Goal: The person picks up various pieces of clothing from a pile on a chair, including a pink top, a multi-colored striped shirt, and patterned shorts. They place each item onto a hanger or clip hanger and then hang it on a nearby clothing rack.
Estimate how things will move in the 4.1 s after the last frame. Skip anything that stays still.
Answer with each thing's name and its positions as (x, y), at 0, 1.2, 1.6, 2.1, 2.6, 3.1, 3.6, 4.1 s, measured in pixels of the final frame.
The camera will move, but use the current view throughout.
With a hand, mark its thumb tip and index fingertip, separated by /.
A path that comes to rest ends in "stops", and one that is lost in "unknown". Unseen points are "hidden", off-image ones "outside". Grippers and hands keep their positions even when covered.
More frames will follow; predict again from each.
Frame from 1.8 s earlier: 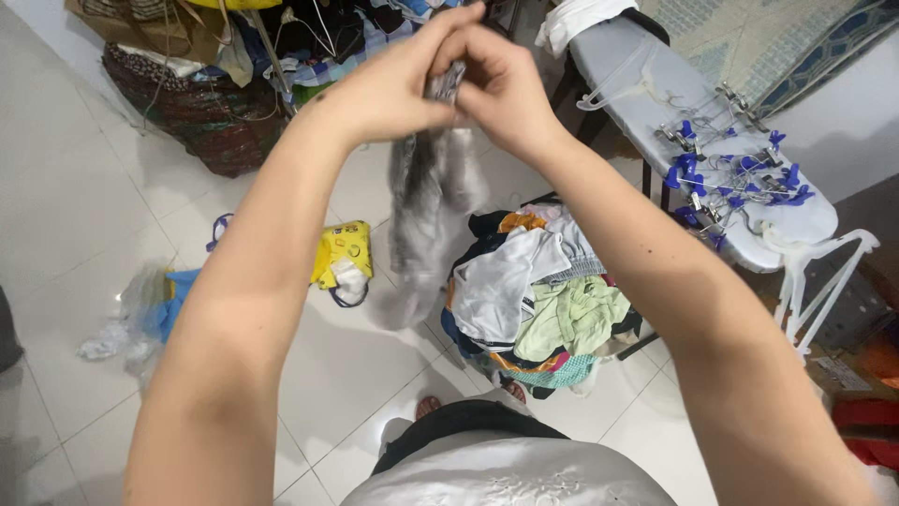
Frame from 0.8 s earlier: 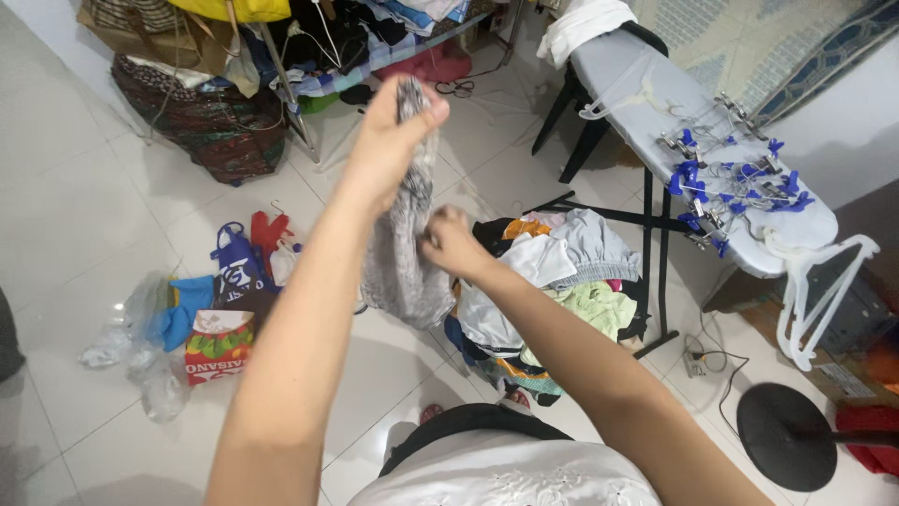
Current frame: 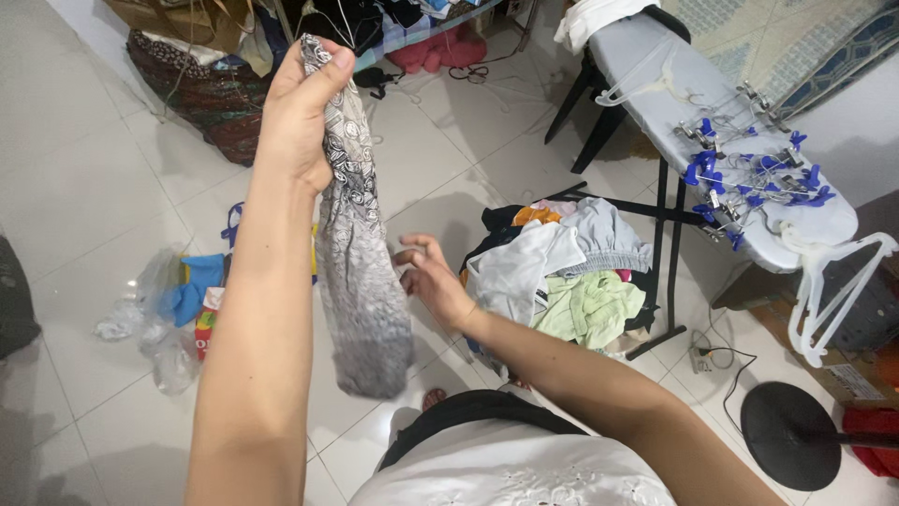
grey patterned shorts: (358, 232) (436, 156) (552, 164) (577, 144) (551, 273) (540, 277) stops
metal hanger with blue clips: hidden hidden hidden hidden hidden (720, 195) (741, 187) (756, 198)
left hand: (347, 57)/(338, 56) (284, 92)/(302, 85) (392, 75)/(370, 70) (486, 101)/(478, 67) (492, 246)/(486, 234) (532, 168)/(529, 135) (504, 204)/(492, 183) (527, 189)/(516, 173)
right hand: (408, 270)/(398, 252) (613, 125)/(622, 113) (773, 103)/(774, 106) (783, 148)/(793, 127) (682, 294)/(678, 289) (718, 216)/(716, 217) (726, 206)/(727, 209) (762, 211)/(766, 212)

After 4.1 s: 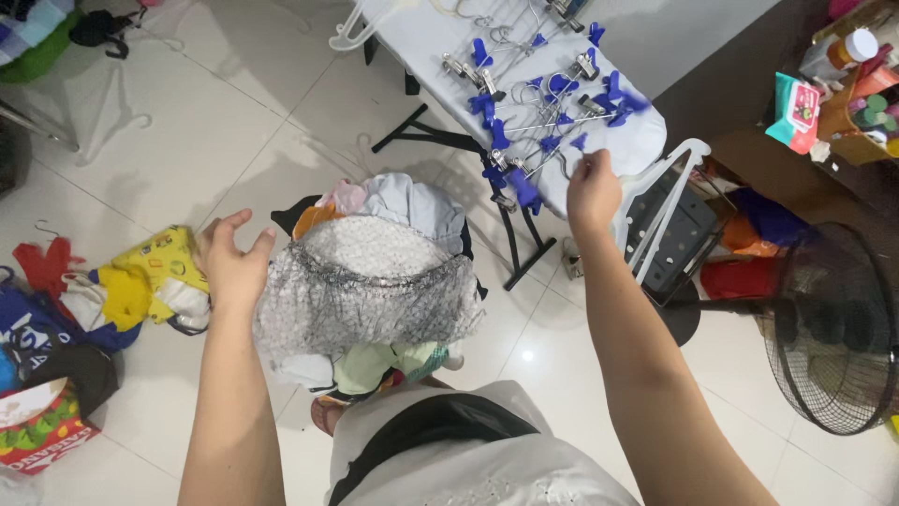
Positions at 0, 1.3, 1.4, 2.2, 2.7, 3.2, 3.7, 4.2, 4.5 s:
metal hanger with blue clips: (569, 148) (320, 229) (322, 234) (331, 211) (279, 214) (278, 211) (360, 267) (381, 264) (376, 251)
left hand: (272, 235)/(248, 216) (229, 254)/(192, 220) (237, 259)/(207, 216) (226, 236)/(203, 207) (288, 207)/(284, 205) (286, 192)/(279, 202) (382, 258)/(376, 262) (396, 261)/(393, 242) (338, 305)/(342, 294)
right hand: (580, 161)/(584, 160) (321, 236)/(325, 235) (320, 236)/(328, 240) (324, 220)/(340, 215) (329, 173)/(319, 162) (390, 205)/(385, 175) (435, 263)/(442, 244) (319, 254)/(330, 242) (322, 245)/(330, 235)

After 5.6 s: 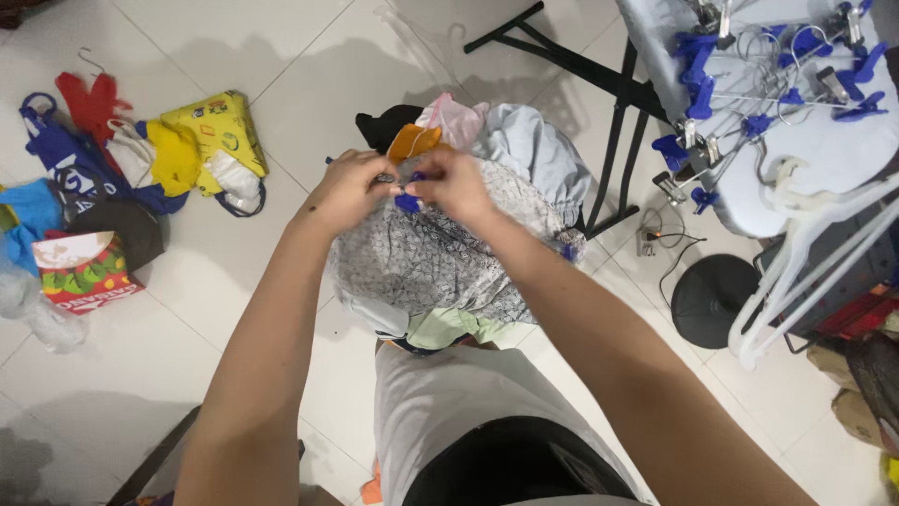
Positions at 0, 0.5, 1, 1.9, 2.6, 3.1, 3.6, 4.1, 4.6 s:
grey patterned shorts: (442, 253) (533, 244) (491, 228) (525, 234) (485, 254) (420, 335) outside hidden hidden
metal hanger with blue clips: (485, 225) (505, 206) (506, 192) (516, 204) (486, 212) (395, 208) outside hidden hidden
left hand: (400, 194)/(393, 181) (520, 180)/(523, 168) (588, 230)/(587, 201) (609, 206)/(599, 192) (554, 215)/(558, 174) (80, 428)/(59, 418) outside outside outside
right hand: (413, 189)/(417, 173) (441, 248)/(434, 225) (585, 224)/(583, 223) (605, 222)/(607, 217) (571, 226)/(574, 203) (475, 221)/(473, 209) outside unknown

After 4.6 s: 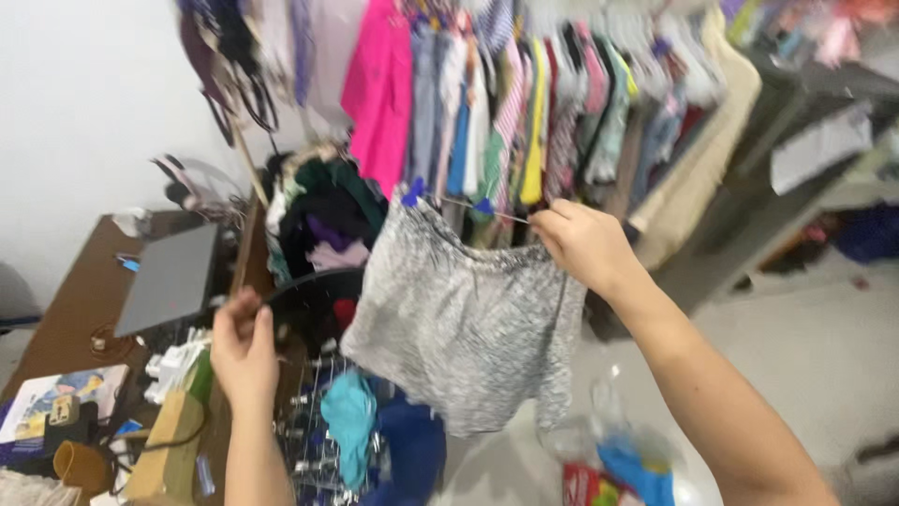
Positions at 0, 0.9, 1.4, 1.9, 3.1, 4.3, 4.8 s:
grey patterned shorts: (464, 323) (396, 159) (404, 48) (394, 43) (396, 83) hidden hidden
metal hanger with blue clips: (485, 207) (392, 53) outside outside outside hidden hidden
left hand: (261, 303)/(246, 289) (252, 144)/(248, 137) (265, 160)/(266, 156) (307, 160)/(309, 155) (332, 147)/(333, 141) (794, 475)/(755, 474) outside
right hand: (537, 224)/(538, 216) (430, 59)/(433, 54) outside outside (433, 30)/(453, 26) unknown

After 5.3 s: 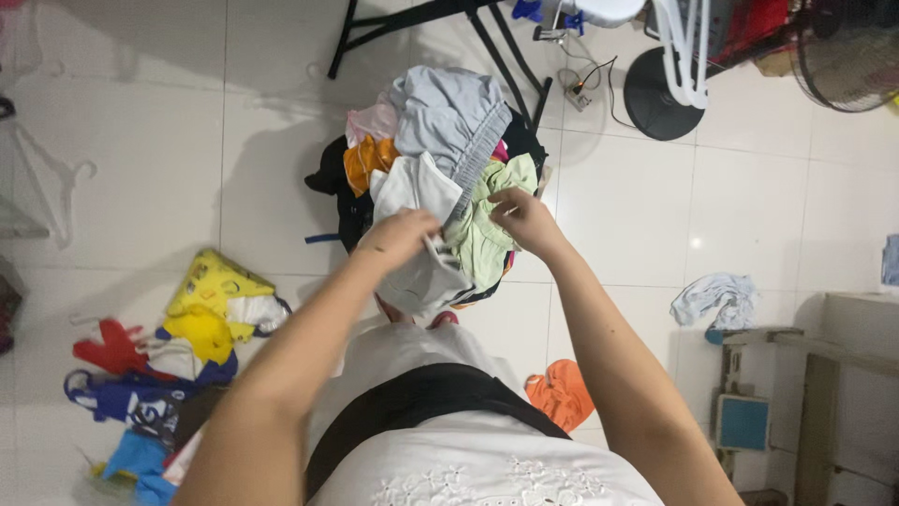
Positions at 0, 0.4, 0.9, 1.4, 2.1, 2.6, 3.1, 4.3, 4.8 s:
white boxer briefs: (419, 232) (420, 171) (379, 145) (454, 152) (309, 155) (401, 79) (370, 98) (443, 205) (443, 205)
left hand: (421, 233)/(434, 228) (390, 146)/(398, 135) (235, 179)/(219, 126) outside outside (161, 216)/(152, 198) (94, 166)/(26, 119) (272, 256)/(268, 258) (242, 366)/(232, 360)
right hand: (489, 219)/(488, 200) (472, 174)/(463, 150) outside (425, 146)/(422, 135) (497, 22)/outside outside outside (524, 42)/(526, 42) outside

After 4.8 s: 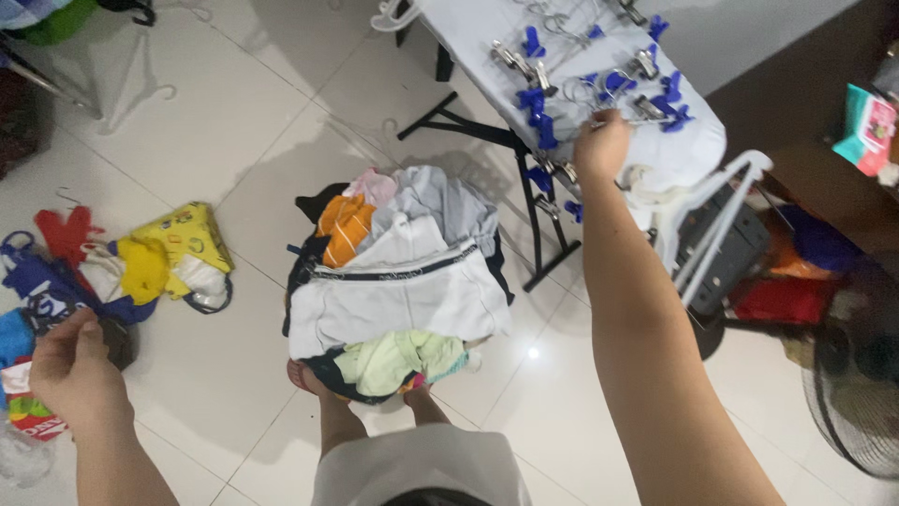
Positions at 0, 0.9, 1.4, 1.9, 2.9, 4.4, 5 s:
metal hanger with blue clips: (612, 122) (638, 123) (476, 209) (396, 223) (334, 245) (407, 255) (386, 252)
left hand: (95, 330)/(90, 318) (164, 292)/(162, 285) (322, 186)/(316, 172) (302, 156)/(270, 189) (345, 217)/(338, 235) (371, 330)/(377, 318) (337, 269)/(330, 267)
right hand: (591, 126)/(600, 119) (672, 102)/(669, 101) (511, 197)/(504, 208) (384, 223)/(385, 223) (411, 186)/(419, 156) (347, 282)/(346, 270) (342, 258)/(339, 235)

